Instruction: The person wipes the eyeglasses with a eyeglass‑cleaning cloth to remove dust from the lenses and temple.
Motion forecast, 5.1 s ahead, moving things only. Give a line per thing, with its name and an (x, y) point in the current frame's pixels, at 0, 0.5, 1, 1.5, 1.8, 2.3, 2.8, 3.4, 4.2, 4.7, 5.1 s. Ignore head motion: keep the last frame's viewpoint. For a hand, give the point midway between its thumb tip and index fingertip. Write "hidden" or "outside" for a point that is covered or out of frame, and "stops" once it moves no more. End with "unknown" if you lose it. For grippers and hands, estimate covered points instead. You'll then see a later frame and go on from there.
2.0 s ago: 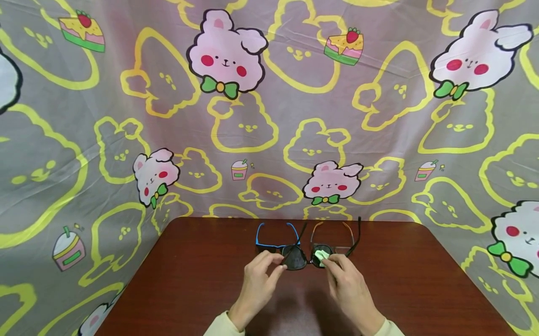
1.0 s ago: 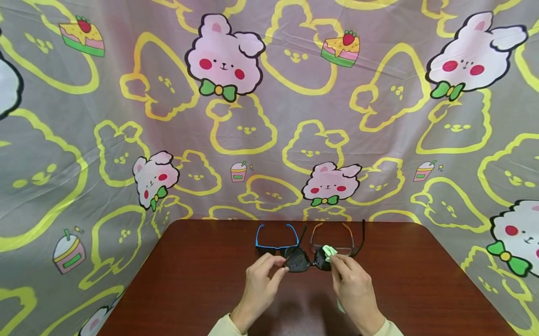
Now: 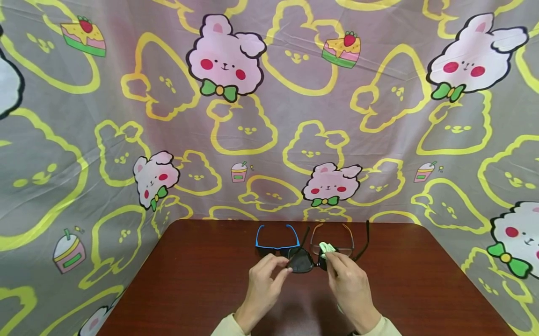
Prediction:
light green cleaning cloth: (327, 248) (319, 254) (309, 259) (310, 282) (306, 262) (305, 258) (302, 262) (297, 263) (298, 261) (298, 256) (301, 256)
right hand: (326, 257) (323, 262) (312, 267) (307, 267) (309, 265) (308, 265) (308, 268) (304, 269) (302, 267) (303, 264) (305, 262)

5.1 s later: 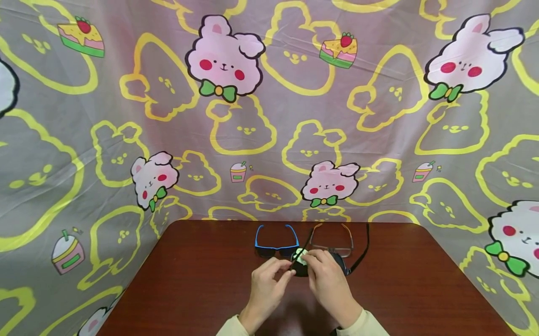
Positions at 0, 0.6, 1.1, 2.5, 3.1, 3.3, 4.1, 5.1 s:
black sunglasses: (320, 261) (317, 262) (312, 262) (291, 281) (286, 287) (288, 288) (285, 293) (286, 297)
light green cleaning cloth: (301, 256) (300, 263) (298, 269) (305, 266) (306, 256) (306, 252) (297, 258) (298, 259)
left hand: (294, 269) (292, 267) (287, 263) (284, 259) (290, 264) (291, 265) (293, 264) (298, 269)
right hand: (305, 261) (306, 269) (305, 274) (310, 266) (311, 255) (310, 254) (300, 264) (302, 263)

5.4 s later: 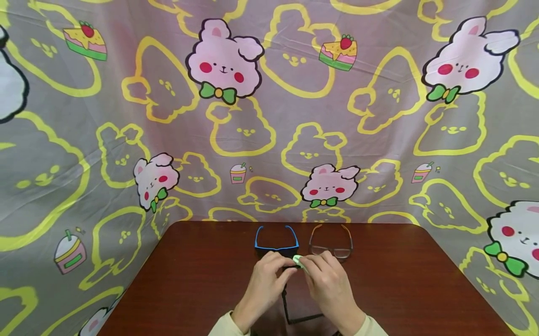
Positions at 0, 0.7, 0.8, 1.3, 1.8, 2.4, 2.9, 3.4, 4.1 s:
black sunglasses: (284, 295) (280, 295) (281, 295) (281, 294) (282, 294) (278, 297) (275, 300) (272, 301) (229, 280)
light green cleaning cloth: (297, 259) (300, 259) (302, 259) (308, 258) (313, 257) (316, 257) (319, 260) (321, 262) (354, 276)
left hand: (297, 269) (293, 269) (293, 269) (290, 269) (289, 269) (284, 269) (280, 270) (275, 270) (219, 248)
right hand: (301, 263) (305, 264) (307, 263) (312, 262) (317, 261) (320, 261) (323, 263) (328, 264) (351, 262)

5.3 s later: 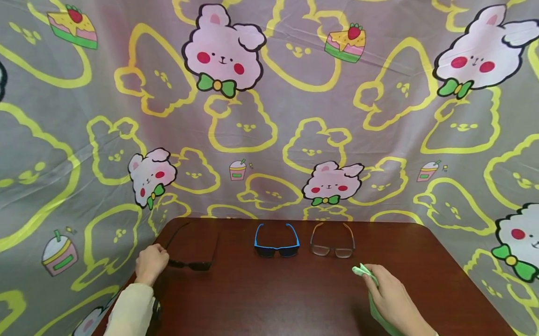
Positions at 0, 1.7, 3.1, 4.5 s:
black sunglasses: (189, 263) hidden (182, 252) (182, 252)
light green cleaning cloth: (371, 285) (374, 293) (362, 294) (355, 291)
right hand: (363, 272) (369, 278) (357, 278) (350, 275)

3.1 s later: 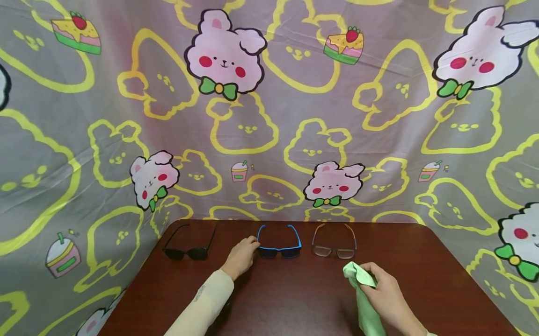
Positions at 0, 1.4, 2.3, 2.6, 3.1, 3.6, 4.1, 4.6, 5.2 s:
light green cleaning cloth: (363, 294) (356, 291) (355, 288) (353, 285) (355, 279) (347, 279) (345, 279) (340, 284) (341, 278)
blue-framed sunglasses: (279, 250) (279, 246) (288, 241) (297, 250) (304, 261) (305, 259) stops
left hand: (256, 250) (261, 245) (264, 247) (270, 256) (276, 265) (276, 265) (277, 265) (276, 262) (279, 259)
right hand: (358, 277) (351, 274) (351, 269) (351, 265) (352, 256) (340, 260) stops

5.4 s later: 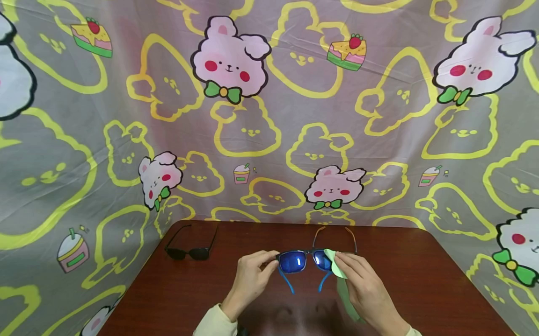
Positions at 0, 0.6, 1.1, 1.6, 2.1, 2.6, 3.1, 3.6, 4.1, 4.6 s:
light green cleaning cloth: (340, 277) (332, 269) (328, 269) stops
left hand: (280, 259) (278, 258) (278, 258) (282, 260) (285, 262) (288, 264) (292, 264) stops
right hand: (340, 265) (333, 270) (331, 272) (331, 271) (332, 269) (332, 267) (329, 265) (327, 266) (321, 270) (318, 271)

